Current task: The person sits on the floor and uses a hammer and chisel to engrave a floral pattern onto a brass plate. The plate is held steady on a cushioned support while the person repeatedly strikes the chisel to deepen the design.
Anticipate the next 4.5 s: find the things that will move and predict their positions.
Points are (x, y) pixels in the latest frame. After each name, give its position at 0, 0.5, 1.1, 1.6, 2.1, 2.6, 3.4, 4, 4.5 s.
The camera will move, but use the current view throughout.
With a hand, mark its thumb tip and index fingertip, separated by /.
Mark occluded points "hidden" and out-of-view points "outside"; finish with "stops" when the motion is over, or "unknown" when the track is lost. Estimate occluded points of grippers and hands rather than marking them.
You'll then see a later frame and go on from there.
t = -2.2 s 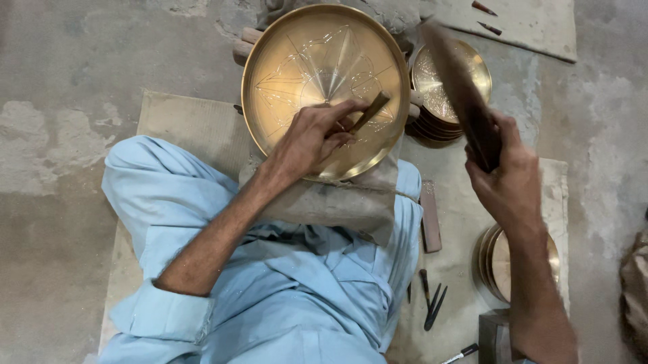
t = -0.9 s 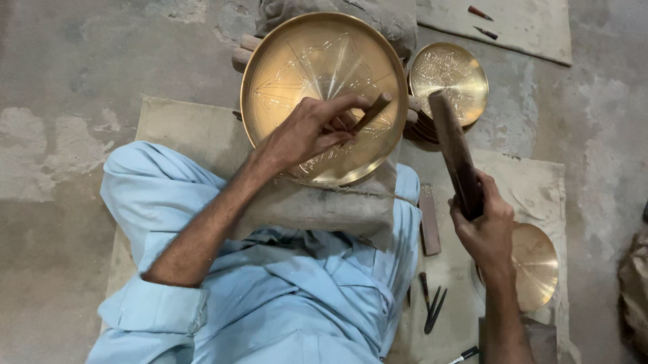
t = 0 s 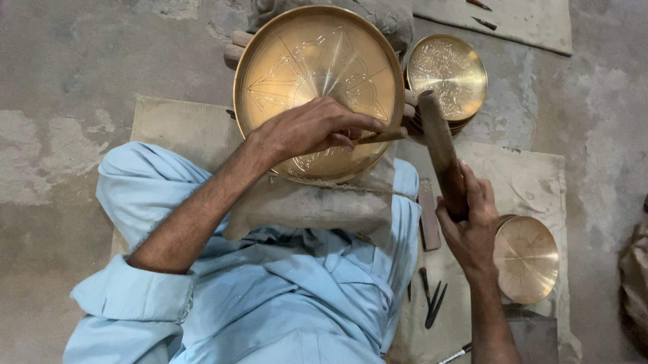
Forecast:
wooden mallet stick: (446, 162) (448, 167) (454, 165) (427, 172) (471, 190) (432, 180) (439, 167) (473, 177) (468, 211)
engraving chisel: (377, 138) (377, 127) (370, 122) (379, 138) (381, 153) (378, 147) (377, 132) (374, 147) (373, 159)
left hand: (353, 147)/(381, 130) (357, 139)/(384, 116) (350, 140)/(374, 111) (355, 148)/(385, 131) (357, 152)/(386, 143) (356, 146)/(383, 135) (350, 146)/(381, 123) (353, 151)/(382, 139) (351, 153)/(377, 149)
right hand: (440, 201)/(464, 161) (441, 206)/(468, 165) (442, 204)/(473, 165) (429, 211)/(444, 170) (443, 206)/(487, 185) (432, 209)/(453, 178) (435, 204)/(457, 168) (449, 202)/(478, 180) (434, 212)/(458, 205)

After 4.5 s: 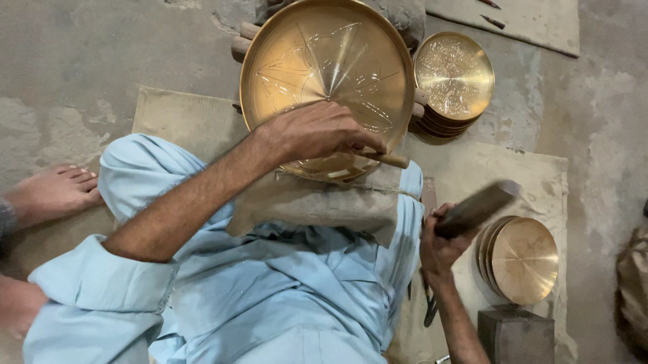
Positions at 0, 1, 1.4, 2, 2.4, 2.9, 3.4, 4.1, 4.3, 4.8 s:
wooden mallet stick: (472, 212) (486, 153) (481, 161) (429, 184) (456, 174) (430, 169) (482, 164) (470, 204) (437, 202) (435, 180)
engraving chisel: (380, 157) (377, 124) (378, 135) (376, 151) (373, 136) (372, 130) (373, 128) (373, 155) (374, 160) (369, 132)
left hand: (357, 150)/(385, 146) (352, 143)/(381, 113) (354, 144)/(385, 125) (354, 148)/(375, 143) (345, 143)/(373, 125) (346, 143)/(372, 118) (346, 144)/(375, 117) (353, 147)/(377, 144) (351, 152)/(376, 149) (345, 147)/(372, 122)
right hand: (437, 213)/(462, 207) (457, 193)/(497, 156) (456, 191)/(501, 157) (426, 213)/(447, 184) (439, 199)/(473, 166) (438, 208)/(451, 163) (443, 196)/(476, 168) (436, 213)/(466, 202) (426, 220)/(455, 200) (430, 213)/(455, 177)

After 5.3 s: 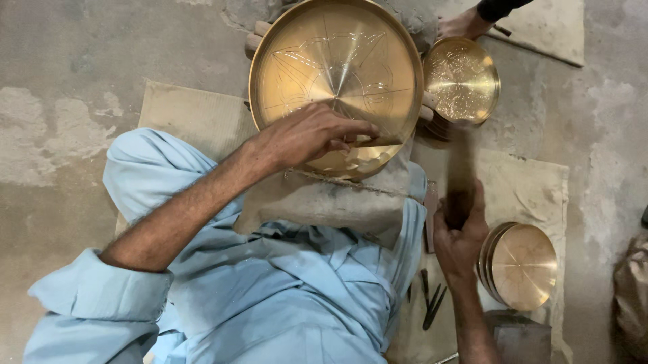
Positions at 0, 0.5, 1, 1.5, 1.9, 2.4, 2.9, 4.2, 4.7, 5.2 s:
wooden mallet stick: (460, 182) (458, 204) (460, 187) (431, 171) (424, 173) (421, 187) (452, 150) (456, 114) (454, 132) (452, 122)
engraving chisel: (373, 143) (373, 156) (367, 140) (365, 131) (365, 138) (366, 136) (344, 107) stops
left hand: (344, 144)/(376, 132) (354, 153)/(378, 144) (340, 145)/(368, 126) (339, 145)/(365, 120) (337, 145)/(366, 125) (349, 142)/(377, 130) (337, 131)/(344, 92) (337, 134)/(348, 97) (337, 133)/(351, 97) (336, 131)/(346, 93)
right hand: (444, 205)/(483, 176) (430, 212)/(463, 197) (431, 208)/(469, 180) (434, 212)/(454, 166) (434, 217)/(447, 174) (428, 223)/(444, 190) (446, 190)/(468, 150) (472, 151)/(480, 93) (481, 171)/(477, 117) (478, 152)/(467, 106)

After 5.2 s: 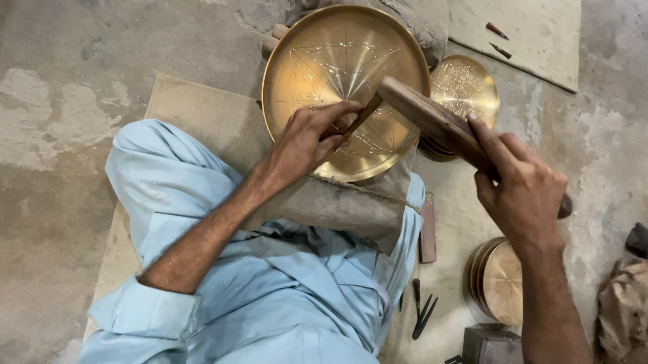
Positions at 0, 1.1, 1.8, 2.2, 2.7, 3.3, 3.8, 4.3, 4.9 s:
wooden mallet stick: (461, 138) (463, 138) (466, 137) (483, 116) (458, 156) (484, 111) (457, 121) (513, 149) (447, 99)
engraving chisel: (362, 116) (361, 121) (365, 120) (364, 123) (363, 125) (361, 120) (348, 121) (293, 95) (293, 98)
left hand: (348, 138)/(361, 102) (349, 140)/(362, 105) (347, 142)/(362, 106) (347, 143)/(363, 108) (345, 144)/(366, 109) (345, 142)/(360, 106) (339, 146)/(345, 106) (305, 120)/(286, 82) (308, 123)/(288, 85)
right hand: (484, 169)/(477, 124) (484, 177)/(479, 118) (473, 178)/(479, 122) (472, 164)/(502, 115) (479, 194)/(475, 142) (474, 168)/(482, 117) (466, 154)/(470, 121) (417, 166)/(431, 154) (408, 141)/(424, 136)

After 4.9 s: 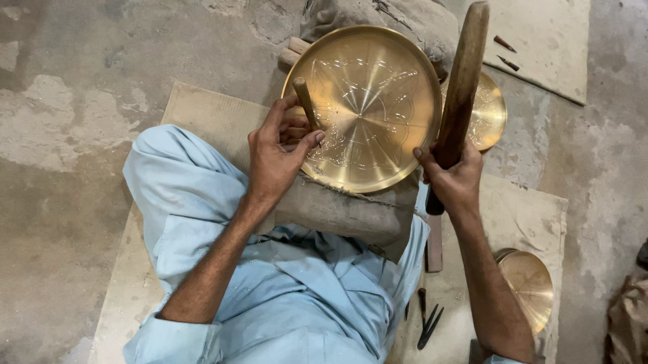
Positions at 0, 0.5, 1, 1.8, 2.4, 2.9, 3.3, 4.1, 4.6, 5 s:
wooden mallet stick: (458, 111) (456, 118) (434, 110) (423, 89) (433, 86) (428, 85) (428, 85) (437, 80) (440, 73) (443, 89)
engraving chisel: (307, 107) (322, 117) (322, 121) (321, 123) (320, 120) (320, 120) (326, 120) stops
left hand: (320, 132)/(302, 95) (332, 138)/(319, 107) (328, 139)/(318, 110) (333, 142)/(317, 113) (332, 140)/(316, 114) (334, 142)/(316, 115) (337, 137)/(323, 111) (338, 137)/(322, 110) (341, 136)/(324, 112) (341, 138)/(327, 115)
right hand: (418, 151)/(434, 147) (443, 159)/(466, 111) (457, 139)/(448, 92) (447, 117)/(420, 61) (448, 95)/(410, 64) (449, 105)/(419, 63) (449, 117)/(425, 60) (458, 99)/(432, 47) (458, 95)/(433, 44) (463, 104)/(443, 56)

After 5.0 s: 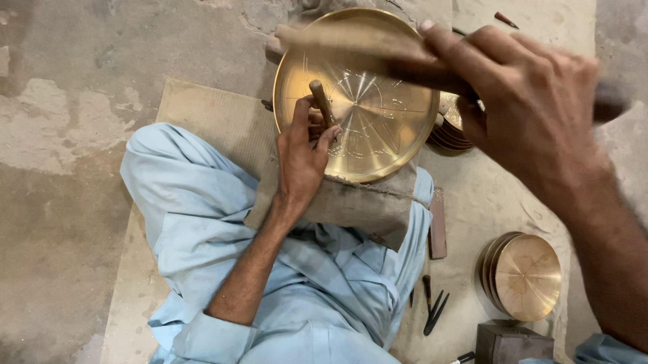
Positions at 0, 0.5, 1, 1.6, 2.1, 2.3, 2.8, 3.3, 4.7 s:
wooden mallet stick: (440, 69) (477, 116) (458, 166) (439, 178) (445, 161) (444, 157) (448, 151) (439, 159) (499, 147)
engraving chisel: (324, 106) (372, 104) (394, 132) (396, 143) (391, 131) (389, 127) (385, 123) (384, 131) (380, 124)
left hand: (338, 127)/(322, 105) (358, 124)/(372, 93) (367, 138)/(400, 123) (368, 139)/(399, 131) (363, 139)/(395, 119) (362, 138)/(391, 114) (360, 135)/(384, 110) (356, 136)/(383, 122) (355, 137)/(383, 114)
right hand: (461, 83)/(439, 33) (472, 166)/(499, 127) (447, 205)/(474, 172) (437, 210)/(460, 180) (452, 200)/(470, 162) (453, 199)/(470, 155) (460, 192)/(471, 147) (449, 196)/(461, 157) (460, 179)/(505, 146)

